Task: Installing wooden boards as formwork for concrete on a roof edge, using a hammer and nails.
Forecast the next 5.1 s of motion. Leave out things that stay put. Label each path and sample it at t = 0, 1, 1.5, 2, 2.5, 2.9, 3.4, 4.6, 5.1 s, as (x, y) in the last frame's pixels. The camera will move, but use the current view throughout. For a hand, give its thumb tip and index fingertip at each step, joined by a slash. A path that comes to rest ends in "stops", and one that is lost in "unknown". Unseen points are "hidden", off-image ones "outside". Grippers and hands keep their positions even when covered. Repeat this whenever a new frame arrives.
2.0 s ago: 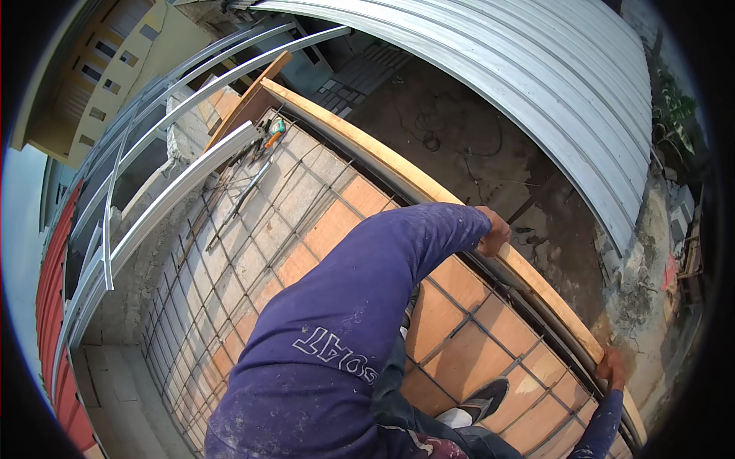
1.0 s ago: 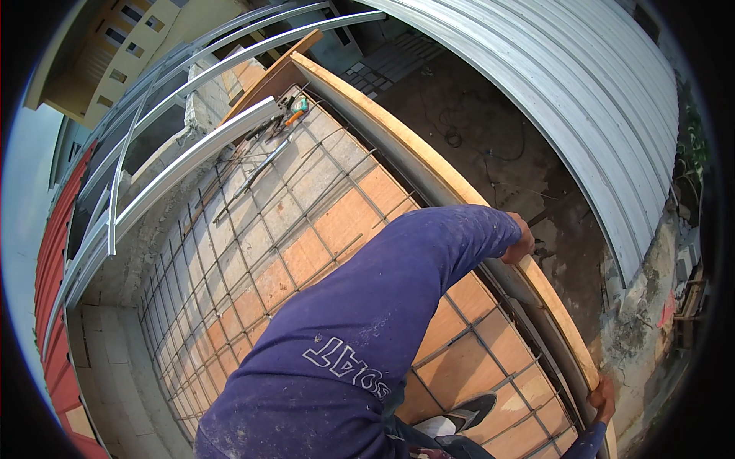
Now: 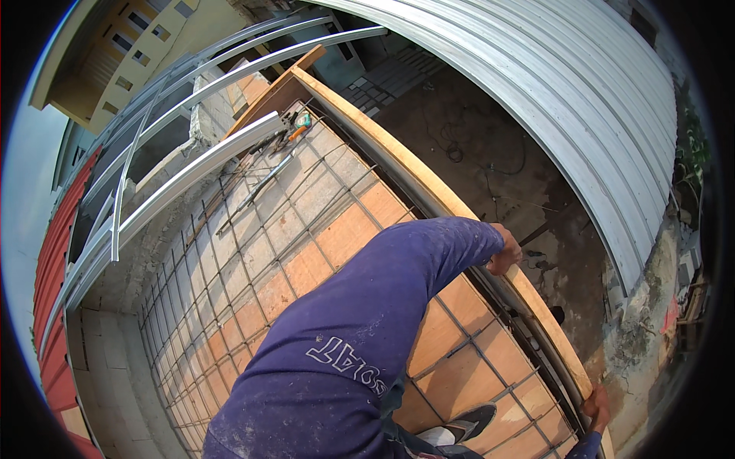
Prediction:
left hand: (485, 264)/(498, 264) (494, 262)/(509, 262) (488, 265)/(504, 267) (490, 266)/(503, 268) (502, 260)/(512, 262) (490, 266)/(501, 265) (503, 261)/(515, 263) (495, 269)/(506, 272) (492, 270)/(504, 273)
right hand: (586, 394)/(584, 386) (587, 396)/(589, 392) (585, 398)/(585, 390) (584, 398)/(582, 391) (591, 396)/(590, 388) (583, 392)/(581, 385) (603, 394)/(601, 382) (598, 394)/(590, 391) (601, 389)/(587, 396)

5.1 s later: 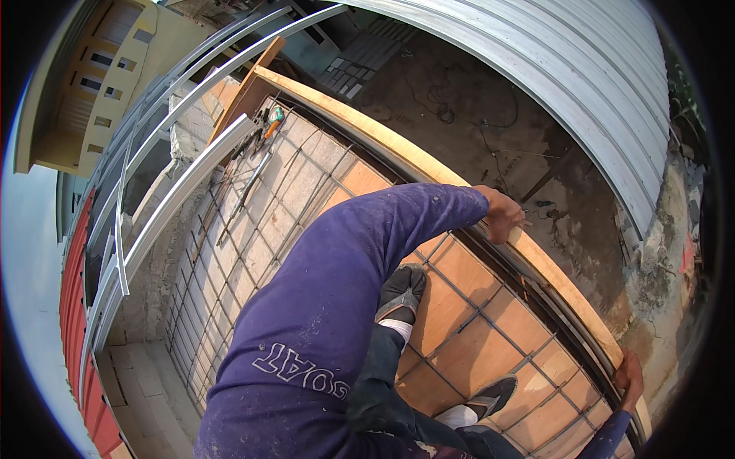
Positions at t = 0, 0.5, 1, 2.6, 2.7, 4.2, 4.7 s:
long wooden formwork board: (554, 275) (548, 278) (559, 287) (539, 266) (539, 266) (548, 271) (546, 274)
left hand: (491, 235)/(506, 235) (488, 236)/(504, 239) (499, 257)/(509, 236) (511, 265)/(525, 251) (511, 264)/(525, 251) (522, 270)/(539, 255) (520, 269)/(537, 255)
right hand: (625, 348)/(612, 355) (620, 347)/(610, 352) (613, 361)/(610, 356) (560, 295)/(564, 300) (560, 296)/(564, 301) (568, 321)/(580, 303) (565, 321)/(579, 303)

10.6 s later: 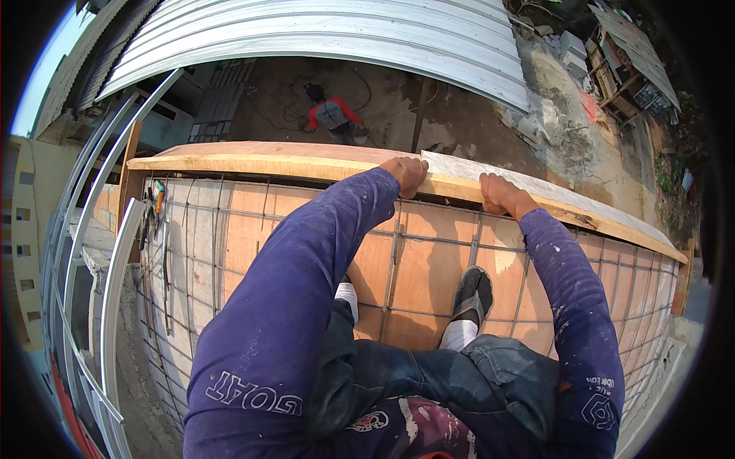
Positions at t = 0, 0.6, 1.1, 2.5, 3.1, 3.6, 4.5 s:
long wooden formwork board: (433, 179) (433, 179) (455, 172) (456, 181) (431, 178) stops
left hand: (406, 186)/(416, 170) (408, 186)/(417, 170) (409, 188)/(419, 169) (430, 206)/(441, 168) (411, 186)/(419, 171) (402, 184)/(409, 170) (403, 184)/(409, 166)
right hand: (489, 201)/(487, 186) (488, 200)/(486, 185) (500, 188)/(492, 175) (501, 200)/(496, 185) (482, 203)/(481, 183) (469, 197)/(469, 185) (467, 200)/(466, 183)

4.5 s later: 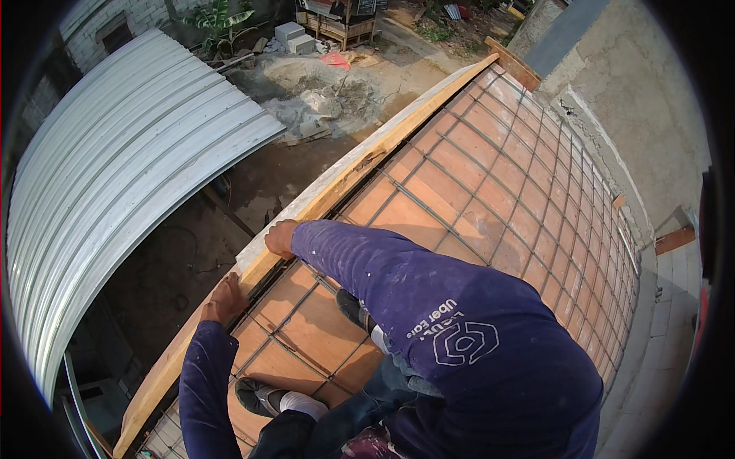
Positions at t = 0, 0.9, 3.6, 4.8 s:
long wooden formwork board: (253, 269) (248, 270) (263, 250) (267, 246)
left hand: (243, 297)/(234, 280) (241, 300)/(232, 284) (259, 285)/(250, 268) (259, 278)/(254, 267)
right hand: (288, 255)/(278, 244) (284, 257)/(276, 249) (301, 225)/(291, 219) (298, 226)/(291, 221)

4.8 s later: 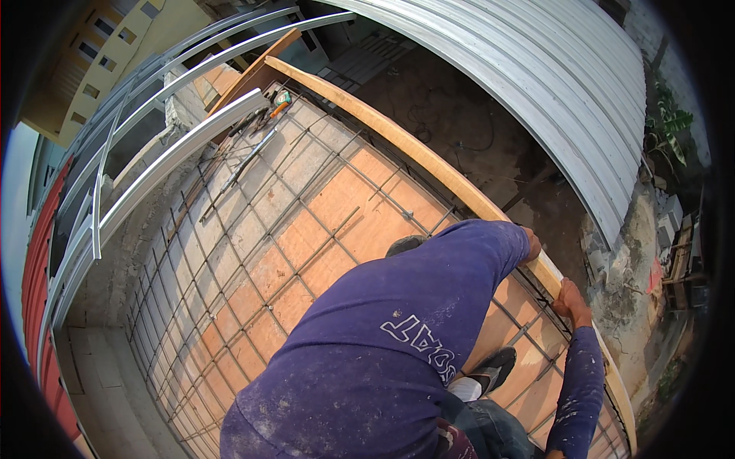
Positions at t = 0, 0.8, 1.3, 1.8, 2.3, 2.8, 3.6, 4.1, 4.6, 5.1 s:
long wooden formwork board: (543, 266) (540, 263) (539, 261) (541, 266) (544, 269) (539, 262) (547, 269) (527, 258) stops

